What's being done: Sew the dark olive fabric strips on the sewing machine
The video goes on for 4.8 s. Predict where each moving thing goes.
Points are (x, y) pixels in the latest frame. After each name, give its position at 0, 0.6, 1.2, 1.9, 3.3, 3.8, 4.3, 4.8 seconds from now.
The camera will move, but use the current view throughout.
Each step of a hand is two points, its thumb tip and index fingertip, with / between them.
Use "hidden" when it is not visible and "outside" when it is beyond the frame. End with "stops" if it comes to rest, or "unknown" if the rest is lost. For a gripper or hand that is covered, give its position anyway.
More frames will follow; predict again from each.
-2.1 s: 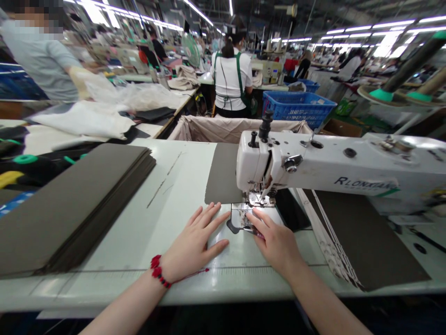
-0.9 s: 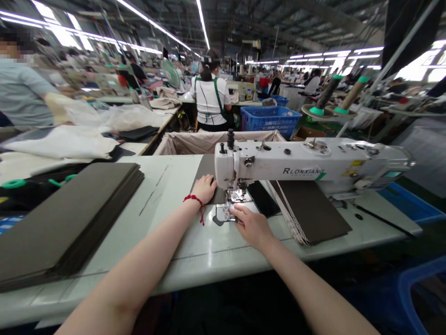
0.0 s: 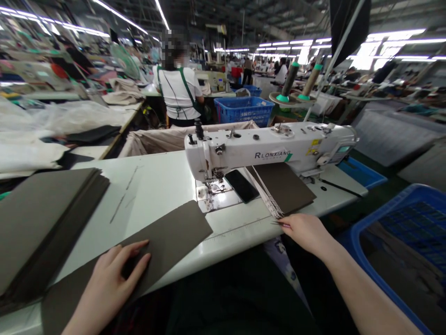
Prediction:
dark olive fabric strip: (143, 256) (141, 258) (168, 255) (166, 259) outside (15, 233) stops
dark olive fabric strip: (286, 182) (286, 182) (286, 182) (286, 182) (203, 286) (186, 271) (193, 247) (194, 244)
small thread snips: (279, 222) (276, 212) (254, 247) (238, 251) hidden (200, 215) (216, 210) (216, 211)
left hand: (149, 258)/(149, 245) (149, 258)/(150, 243) (190, 250)/(196, 229) (233, 244)/(233, 247) (28, 195)/(29, 204) (190, 268)/(199, 243) (192, 232)/(198, 213) (192, 232)/(200, 215)
right hand: (283, 226)/(281, 227) (277, 215)/(280, 220) (255, 254)/(258, 261) (242, 256)/(244, 262) (199, 334)/outside (203, 217)/(192, 208) (220, 210)/(210, 199) (220, 211)/(210, 201)

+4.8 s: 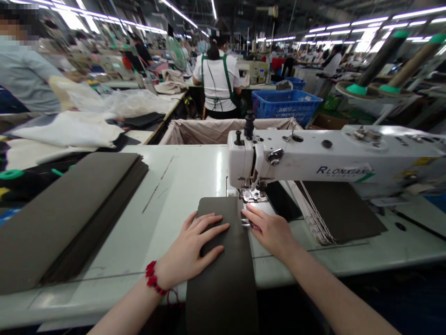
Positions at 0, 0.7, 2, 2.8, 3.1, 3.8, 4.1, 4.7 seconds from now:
dark olive fabric strip: (222, 265) (220, 256) (221, 200) (216, 177) (216, 171) stops
left hand: (220, 245)/(230, 227) (219, 242)/(230, 223) (219, 241)/(228, 222) (222, 240)/(224, 212) (221, 240)/(224, 212) (222, 241)/(225, 213) (222, 241)/(226, 213) (233, 187)/(233, 179)

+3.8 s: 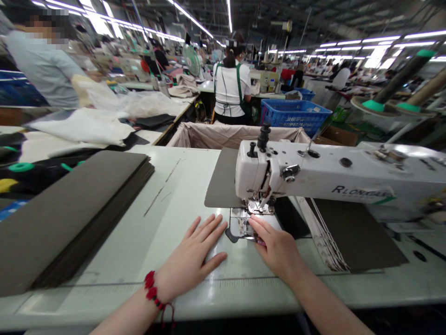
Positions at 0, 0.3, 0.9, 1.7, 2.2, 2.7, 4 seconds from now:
dark olive fabric strip: (224, 177) (224, 177) (225, 181) (192, 268) (199, 290) (201, 289) (59, 206)
small thread snips: (254, 237) (255, 238) (256, 238) (301, 270) (296, 332) outside (369, 296)
left hand: (224, 255)/(230, 224) (225, 254)/(230, 225) (239, 196)/(239, 188) (178, 282)/(198, 254) (262, 332)/(267, 303) (273, 333)/outside (55, 172)/(39, 188)
right hand: (261, 240)/(249, 220) (261, 240)/(250, 220) (260, 241)/(251, 221) (295, 276)/(288, 271) outside outside (365, 290)/(361, 257)

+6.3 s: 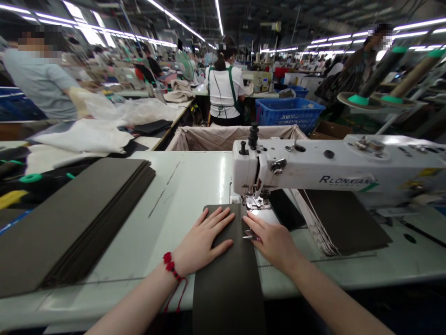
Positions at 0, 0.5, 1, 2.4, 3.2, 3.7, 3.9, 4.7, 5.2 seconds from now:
dark olive fabric strip: (226, 270) (228, 267) (227, 265) (226, 222) (221, 191) (220, 179) stops

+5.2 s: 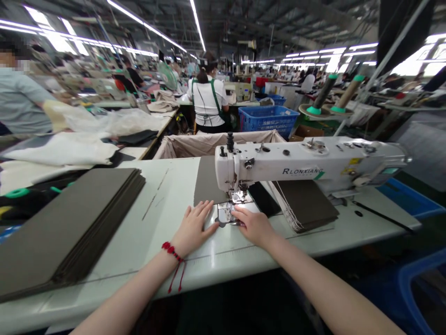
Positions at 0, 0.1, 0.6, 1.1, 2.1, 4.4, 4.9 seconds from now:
dark olive fabric strip: (208, 180) (207, 191) (179, 252) (196, 262) (193, 262) hidden (74, 218)
small thread snips: (236, 222) (237, 222) (288, 315) (278, 278) (262, 270) (314, 234) (312, 234)
left hand: (216, 220)/(212, 201) (210, 213)/(204, 200) (156, 276)/(170, 249) (238, 270)/(240, 252) (253, 267)/(254, 270) unknown
right hand: (240, 224)/(232, 212) (241, 222)/(233, 213) (298, 311)/(277, 284) (279, 287)/(278, 287) (265, 279)/(267, 283) (314, 235)/(308, 214) (323, 234)/(312, 225)

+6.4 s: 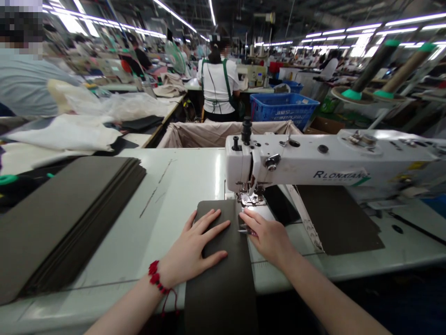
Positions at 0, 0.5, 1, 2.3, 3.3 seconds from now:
dark olive fabric strip: (220, 268) (220, 266) (220, 262) (219, 203) (214, 175)
left hand: (223, 251)/(230, 223) (222, 246)/(230, 222) (221, 244)/(229, 220) (221, 243)/(228, 222) (224, 223)/(229, 203)

